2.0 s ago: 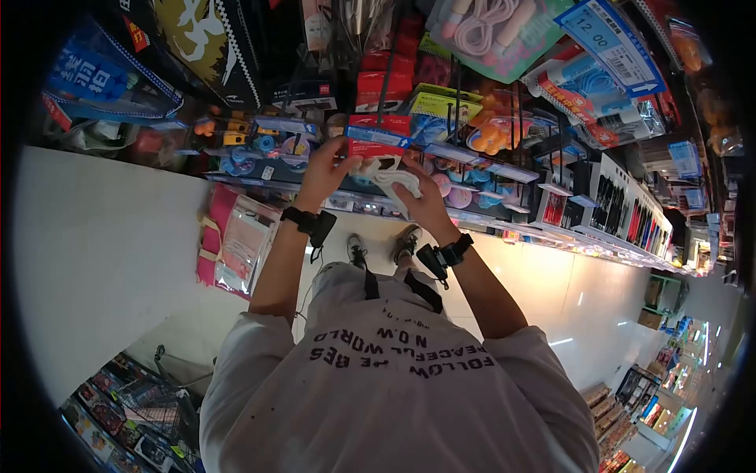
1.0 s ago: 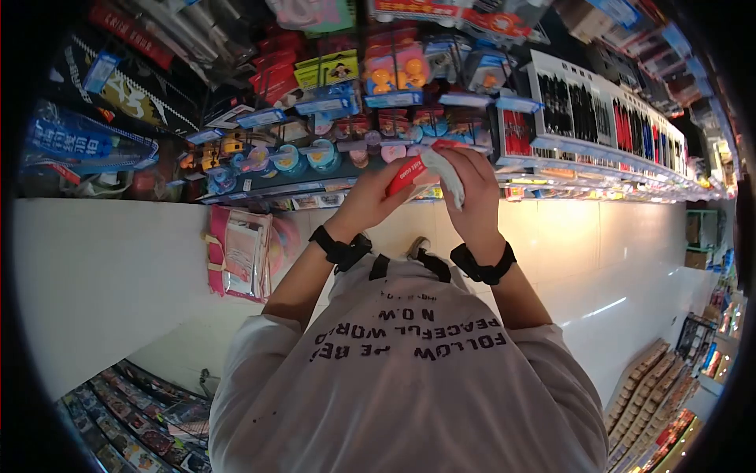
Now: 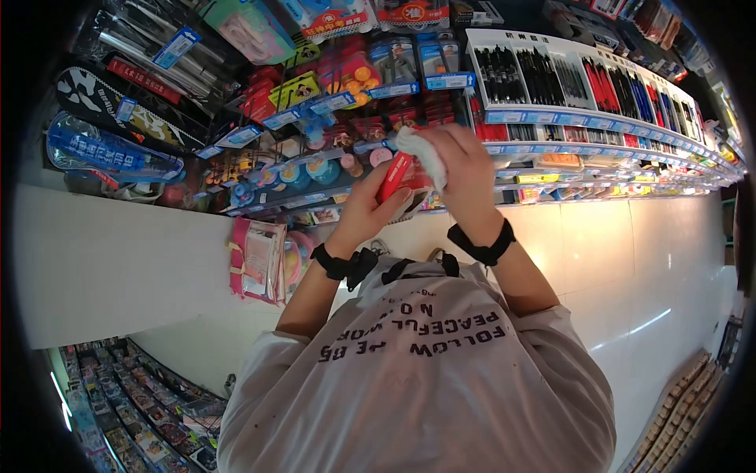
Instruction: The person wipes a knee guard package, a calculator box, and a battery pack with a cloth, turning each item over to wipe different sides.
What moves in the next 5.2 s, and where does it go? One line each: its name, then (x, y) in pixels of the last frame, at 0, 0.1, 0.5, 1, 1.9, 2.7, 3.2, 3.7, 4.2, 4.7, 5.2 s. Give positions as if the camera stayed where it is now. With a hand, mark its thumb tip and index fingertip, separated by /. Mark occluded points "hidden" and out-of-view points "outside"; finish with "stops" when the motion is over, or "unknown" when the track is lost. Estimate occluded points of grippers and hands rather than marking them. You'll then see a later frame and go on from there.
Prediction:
white cloth: (423, 156) (449, 148) (458, 159) (453, 155) (392, 222) (408, 131) (398, 237) (390, 168) (383, 193) (377, 203) (370, 229)
red knee guard package: (405, 181) (404, 172) (416, 195) (400, 168) (379, 177) (387, 192) (363, 174) (359, 160) (350, 153) (354, 148) (360, 149)
left hand: (406, 190)/(404, 159) (397, 193)/(395, 164) (399, 209)/(403, 184) (379, 159)/(367, 127) (329, 148)/(399, 131) (338, 160)/(402, 148) (314, 151)/(382, 136) (304, 137)/(357, 120) (300, 153)/(339, 123) (300, 145)/(339, 118) (315, 143)/(366, 123)
right hand: (425, 157)/(420, 133) (452, 151)/(449, 129) (449, 170)/(446, 149) (444, 144)/(433, 133) (399, 215)/(380, 208) (415, 131)/(403, 115) (416, 237)/(398, 230) (405, 170)/(389, 157) (388, 211)/(359, 203) (381, 218)/(352, 212) (375, 231)/(350, 226)

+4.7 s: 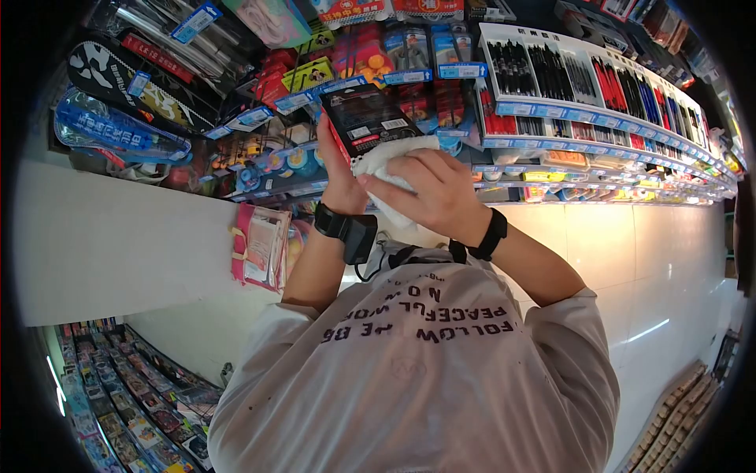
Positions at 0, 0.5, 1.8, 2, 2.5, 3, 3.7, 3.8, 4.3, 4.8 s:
white cloth: (391, 174) (384, 198) (422, 129) (418, 164) (428, 142) (418, 149) (466, 95) (470, 85) (433, 124) (413, 151)
red knee guard package: (370, 123) (376, 123) (401, 166) (376, 151) (388, 146) (389, 141) (408, 140) (410, 141) (398, 145) (403, 160)
left hand: (317, 115)/(355, 94) (331, 114)/(383, 99) (387, 148)/(374, 123) (353, 134)/(353, 124) (365, 128)/(367, 116) (369, 126)/(379, 113) (407, 176)/(408, 126) (411, 175)/(409, 120) (393, 139)/(408, 123) (375, 130)/(415, 129)
right hand: (394, 190)/(366, 180) (389, 200)/(365, 192) (430, 146)/(417, 110) (429, 183)/(407, 147) (440, 160)/(421, 124) (439, 161)/(413, 131) (466, 95)/(455, 77) (467, 93)/(461, 74) (436, 132)/(422, 101) (426, 159)/(406, 143)

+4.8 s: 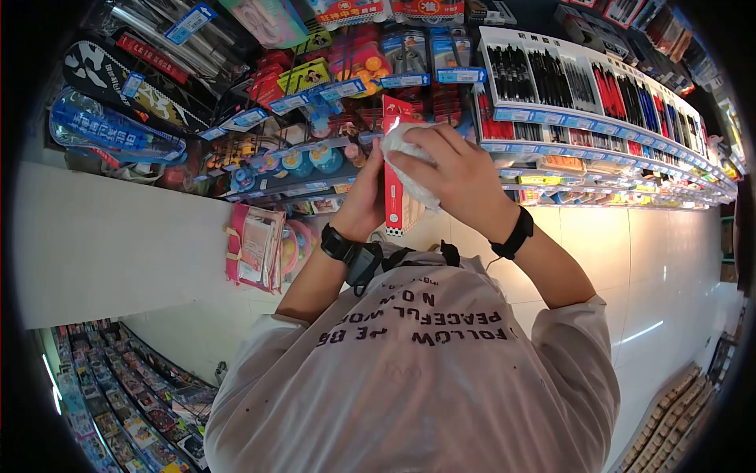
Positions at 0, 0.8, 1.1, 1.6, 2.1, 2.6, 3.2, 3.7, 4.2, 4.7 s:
white cloth: (410, 162) (408, 157) (412, 191) (405, 181) (409, 176) (405, 179) (355, 156) (312, 146) (268, 152) (269, 135)
red knee guard package: (399, 168) (392, 169) (362, 154) (342, 151) (335, 147) (318, 148) (301, 152) (266, 166) (246, 173) (244, 145)
left hand: (371, 138)/(412, 136) (363, 147)/(408, 140) (304, 137)/(374, 106) (290, 128)/(349, 102) (282, 131)/(338, 104) (272, 133)/(329, 110) (290, 143)/(300, 132) (266, 166)/(271, 149) (248, 176)/(251, 172) (250, 147)/(251, 142)
right hand: (422, 170)/(403, 154) (411, 162)/(396, 139) (415, 199)/(397, 182) (406, 197)/(383, 182) (409, 194)/(388, 180) (407, 183)/(391, 158) (336, 158)/(345, 149) (295, 153)/(293, 144) (265, 151)/(267, 136) (263, 132)/(271, 123)

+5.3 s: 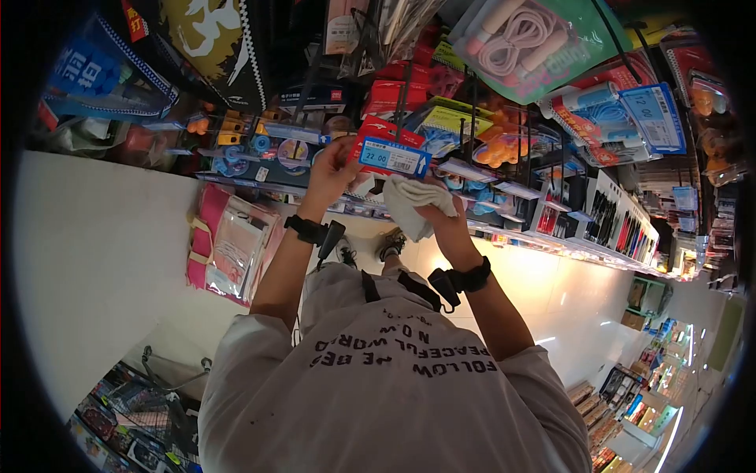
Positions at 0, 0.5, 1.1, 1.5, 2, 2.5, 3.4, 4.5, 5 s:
white cloth: (415, 203) (416, 197) (397, 195) (347, 162) (335, 142) (328, 175) (352, 206) (443, 265) (402, 291)
red knee guard package: (384, 147) (392, 117) (392, 103) stops
calculator box: (311, 103) (311, 103) (311, 103) (311, 103) (310, 107) (300, 133) (313, 206) (395, 276) (391, 309)
left hand: (362, 158)/(360, 140) (374, 132)/(366, 119) (363, 127)/(357, 114) (286, 126)/(278, 110) (293, 118)/(286, 106) (289, 145)/(280, 129) (303, 208)/(291, 189) (366, 283)/(354, 239) (381, 291)/(369, 239)
right hand: (419, 205)/(419, 178) (417, 198)/(417, 175) (399, 195)/(397, 182) (344, 167)/(344, 138) (328, 146)/(324, 122) (331, 182)/(320, 158) (351, 211)/(345, 188) (445, 270)/(449, 248) (410, 288)/(397, 280)

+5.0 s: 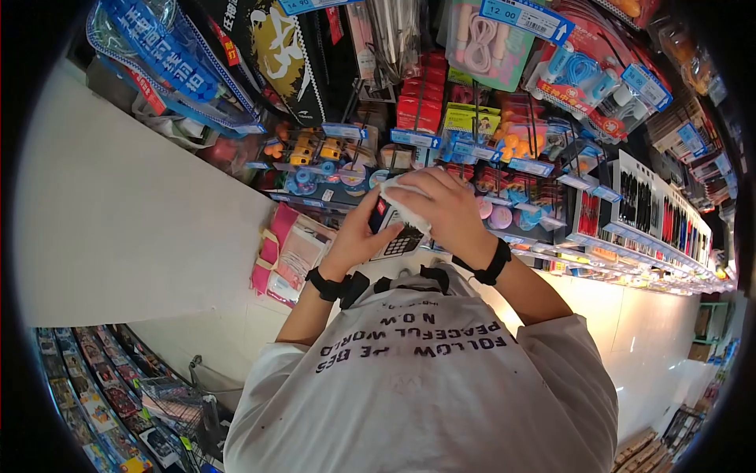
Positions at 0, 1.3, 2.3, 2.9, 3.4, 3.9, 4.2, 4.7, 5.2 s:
white cloth: (405, 206) (417, 199) (434, 157) (448, 155) (388, 232) (396, 221) (390, 251) (426, 214) (449, 168)
calculator box: (398, 225) (414, 189) (393, 183) (398, 183) (390, 186) (382, 192) (379, 195) (381, 193) (374, 181)
left hand: (399, 228)/(388, 183) (412, 210)/(400, 171) (339, 184)/(388, 169) (360, 184)/(400, 171) (334, 190)/(374, 172) (320, 192)/(366, 170) (313, 195)/(362, 170) (315, 189)/(365, 170) (321, 180)/(367, 164)
right hand: (414, 209)/(398, 190) (418, 204)/(407, 182) (441, 171)/(425, 137) (450, 171)/(445, 136) (396, 253)/(363, 235) (395, 244)/(363, 227) (395, 263)/(363, 255) (432, 236)/(398, 230) (455, 197)/(422, 181)

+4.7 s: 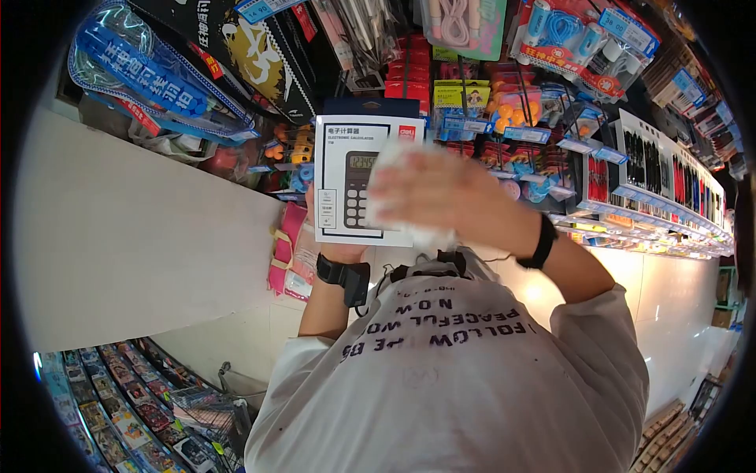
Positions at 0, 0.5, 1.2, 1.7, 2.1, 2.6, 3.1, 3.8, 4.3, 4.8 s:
white cloth: (409, 193) (425, 142) (419, 143) (383, 145) (389, 142) (397, 207) (400, 169) (446, 133) (433, 193) (545, 161)
calculator box: (369, 179) (361, 167) (389, 196) (381, 200) (391, 195) (404, 162) (404, 202) (375, 171) (415, 181) (456, 196)
left hand: (305, 183)/(350, 158) (309, 173)/(350, 151) (372, 201)/(395, 168) (356, 167)/(391, 157) (387, 161)/(416, 170) (391, 175)/(418, 172) (391, 176)/(400, 158) (344, 165)/(395, 157) (364, 173)/(412, 165) (437, 203)/(448, 183)
right hand: (419, 214)/(381, 211) (436, 171)/(397, 159) (431, 153)/(402, 121) (394, 166)/(371, 139) (399, 161)/(376, 136) (412, 230)/(382, 223) (411, 201)/(385, 191) (436, 161)/(425, 136) (436, 211)/(412, 186) (546, 174)/(543, 137)

